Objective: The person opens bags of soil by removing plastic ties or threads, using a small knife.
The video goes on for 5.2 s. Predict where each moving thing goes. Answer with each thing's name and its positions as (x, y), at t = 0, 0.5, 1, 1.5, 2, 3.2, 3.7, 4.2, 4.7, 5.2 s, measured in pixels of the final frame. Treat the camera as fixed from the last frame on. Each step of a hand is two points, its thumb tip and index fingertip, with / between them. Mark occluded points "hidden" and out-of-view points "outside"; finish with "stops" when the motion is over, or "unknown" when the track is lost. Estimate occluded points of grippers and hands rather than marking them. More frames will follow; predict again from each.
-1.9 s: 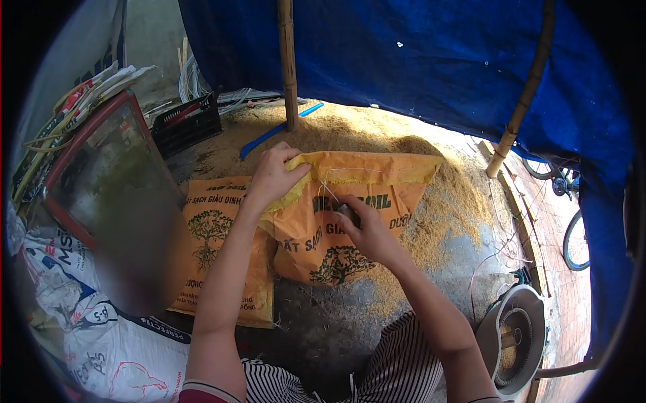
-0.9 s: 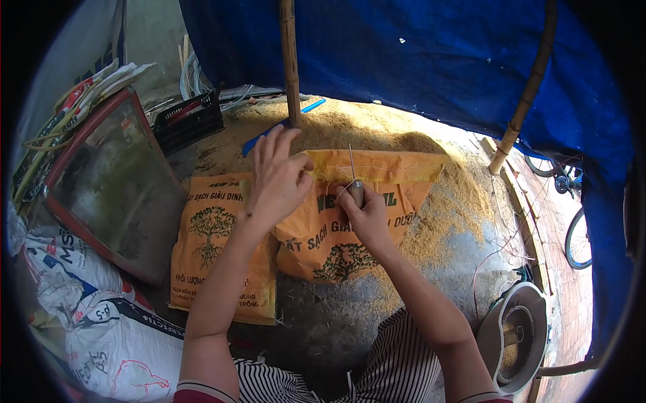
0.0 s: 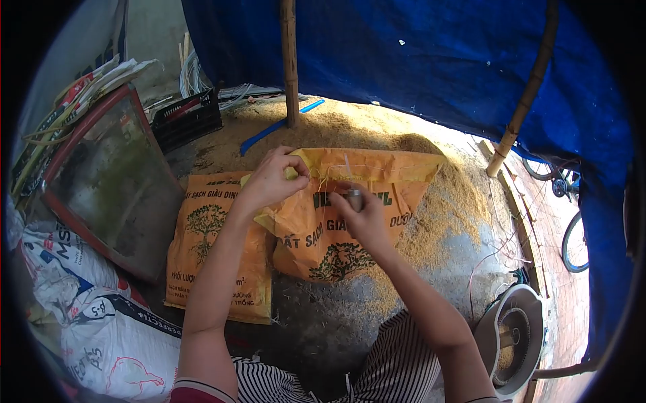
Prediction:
awl-like small knife with grey handle: (353, 193) (348, 186) (343, 182) (351, 182) (348, 182) (362, 182) (354, 151) (365, 152) (363, 149) (360, 150)
thin white thread: (320, 183) (318, 186) (315, 185) (322, 177) (321, 177) (292, 182) (332, 150) (290, 159) (298, 160) (307, 161)
left hand: (306, 182)/(301, 177) (307, 187)/(304, 181) (308, 189)/(304, 183) (314, 180)/(313, 172) (316, 183)/(316, 177) (169, 193)/(163, 198) (322, 144)/(320, 148) (276, 152)/(272, 153) (293, 134)/(298, 125) (297, 157)/(301, 166)
right hand: (334, 194)/(336, 195) (329, 188)/(328, 192) (327, 177)/(319, 182) (330, 177)/(322, 177) (330, 178)/(320, 172) (346, 186)/(341, 179) (344, 168)/(343, 158) (354, 166)/(356, 166) (349, 162)/(352, 162) (347, 162)/(350, 162)

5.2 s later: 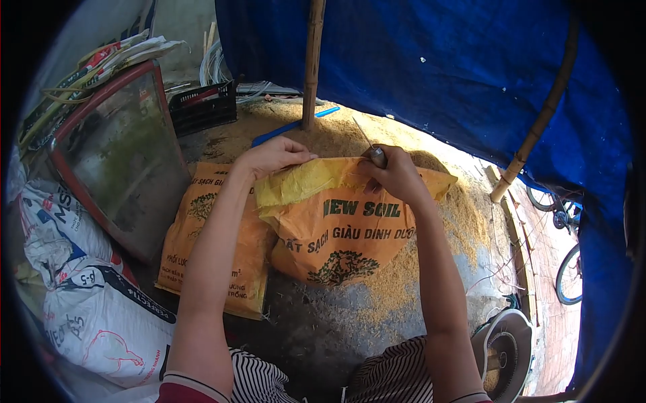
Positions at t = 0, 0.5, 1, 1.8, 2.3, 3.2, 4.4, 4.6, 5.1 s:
filled orange soil bag: (348, 217) (351, 219) (354, 214) (357, 204) (355, 205) (354, 208) (357, 207) (354, 208) (356, 216)
awl-like small knife with grey handle: (376, 154) (379, 155) (376, 152) (431, 149) (417, 144) (373, 149) (377, 150) (372, 152) (362, 161)
thin white thread: (323, 159) hidden hidden hidden hidden (332, 147) (323, 155) hidden hidden
left hand: (314, 153)/(316, 163) (317, 150)/(322, 160) (323, 165)/(315, 151) (318, 146)/(315, 134) (299, 156)/(295, 142) (299, 146)/(296, 128) (288, 153)/(279, 144) (335, 154)/(330, 121) (317, 181)/(326, 164)
right hand: (362, 164)/(365, 164) (365, 168)/(367, 167) (365, 162)/(367, 163) (416, 161)/(423, 161) (401, 149)/(403, 137) (366, 159)/(369, 157) (364, 159)/(369, 159) (356, 162)/(362, 161) (352, 172)/(358, 171)

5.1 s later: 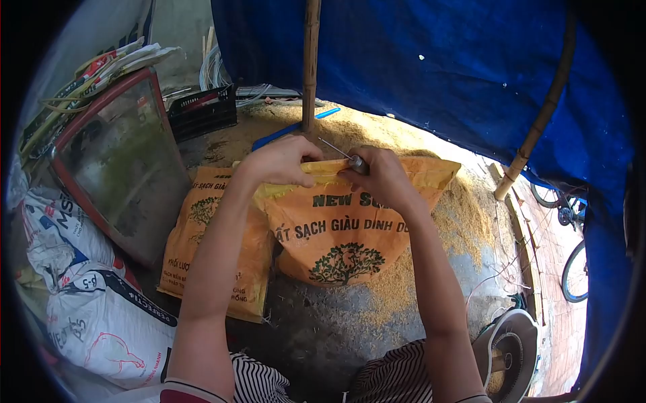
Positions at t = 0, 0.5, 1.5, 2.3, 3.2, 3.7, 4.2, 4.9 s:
awl-like small knife with grey handle: (355, 161) (358, 157) (364, 152) (362, 148) (381, 157) (358, 149) (333, 143) (338, 145)
left hand: (309, 183)/(319, 166) (310, 170)/(311, 151) (310, 157)/(310, 150) (305, 156)/(301, 136) (275, 158)/(275, 157) (282, 149)/(281, 141) (265, 167)/(266, 156) (268, 156)/(271, 139)
right hand: (345, 173)/(351, 171) (347, 169)/(354, 168) (354, 162)/(360, 162) (348, 151)/(357, 137) (366, 159)/(372, 157) (345, 152)/(351, 139) (319, 149)/(324, 146) (327, 149)/(328, 143)

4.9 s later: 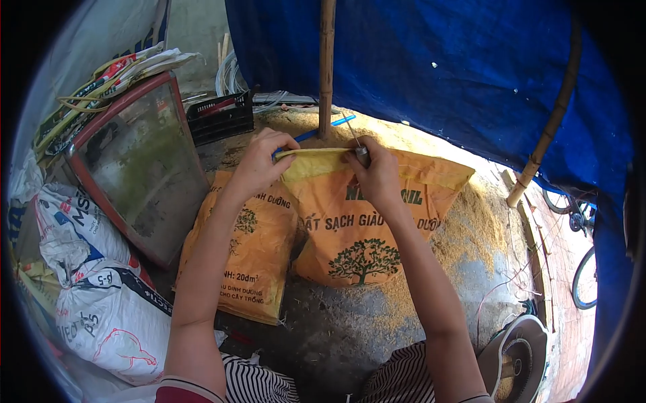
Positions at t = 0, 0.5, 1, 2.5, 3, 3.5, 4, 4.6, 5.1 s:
awl-like small knife with grey handle: (360, 151) (387, 181) (345, 202) (350, 192) (343, 186) (343, 199) (345, 191) stops
thin white thread: hidden hidden (392, 171) (392, 171) (392, 171) (335, 168) (336, 154) stops
left hand: (294, 161)/(296, 144) (332, 165)/(327, 152) (326, 167)/(325, 156) (337, 164)/(338, 159) (341, 168)/(342, 161) (338, 137)/(351, 158) (324, 150)/(320, 153) (319, 148)/(315, 144) (321, 148)/(316, 142)
right hand: (350, 155)/(351, 149) (369, 182)/(368, 190) (333, 205)/(338, 212) (343, 185)/(342, 199) (343, 174)/(343, 186) (332, 197)/(337, 214) (334, 192)/(333, 202) (335, 187)/(328, 191) (336, 189)/(329, 196)

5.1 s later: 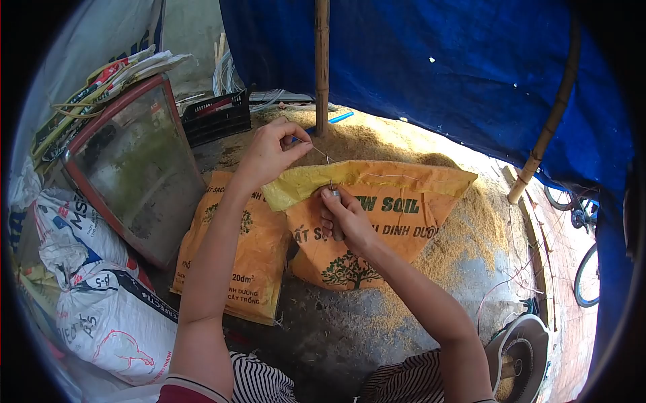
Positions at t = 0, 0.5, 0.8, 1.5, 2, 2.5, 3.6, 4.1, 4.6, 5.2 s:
awl-like small knife with grey handle: (332, 191) (331, 191) (331, 192) (340, 200) (343, 196) (345, 193) (339, 184) (342, 189) (339, 188) (335, 191)
thin white thread: (319, 151) (319, 153) (319, 153) (323, 163) (315, 161) (313, 158) (315, 146) (323, 156) (329, 165) (326, 168)
left hand: (309, 148)/(304, 142) (309, 150)/(303, 144) (308, 149)/(303, 144) (324, 153)/(321, 145) (306, 154)/(302, 154) (305, 150)/(301, 151) (324, 164)/(304, 140) (328, 170)/(319, 160) (321, 160)/(319, 152) (320, 163)/(316, 148)
right hand: (325, 189)/(318, 197) (329, 190)/(320, 198) (327, 190)/(321, 203) (328, 199)/(329, 209) (333, 197)/(338, 202) (341, 196)/(348, 188) (334, 179)/(332, 191) (342, 176)/(332, 181) (336, 190)/(332, 174) (332, 193)/(327, 186)

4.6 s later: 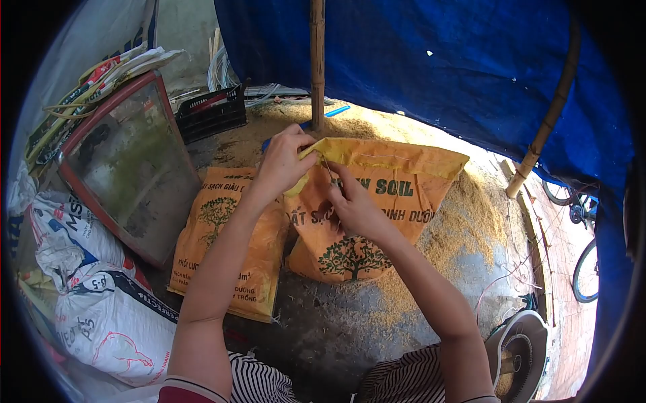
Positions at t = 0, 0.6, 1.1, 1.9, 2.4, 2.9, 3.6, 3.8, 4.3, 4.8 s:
awl-like small knife with grey handle: (334, 183) (330, 187) (327, 190) (330, 188) (330, 194) (336, 170) (338, 166) (338, 163) (345, 174) (357, 175)
thin white thread: (323, 159) (320, 162) (320, 164) (319, 161) (311, 170) (328, 162) (319, 160) (324, 159) (320, 164) (333, 167)
left hand: (315, 154)/(313, 146) (314, 157)/(310, 142) (321, 156)/(309, 146) (317, 148)/(305, 140) (310, 145)/(301, 139) (310, 152)/(301, 143) (307, 150)/(297, 143) (308, 150)/(296, 142) (307, 148)/(297, 137) (331, 172)/(325, 162)
right hand: (331, 185)/(327, 169) (327, 189)/(322, 182) (319, 193)/(314, 195) (323, 191)/(326, 202) (337, 202)/(342, 201) (321, 171)/(330, 166) (319, 161)/(330, 159) (318, 159)/(329, 160) (328, 164)/(330, 172) (338, 161)/(337, 167)

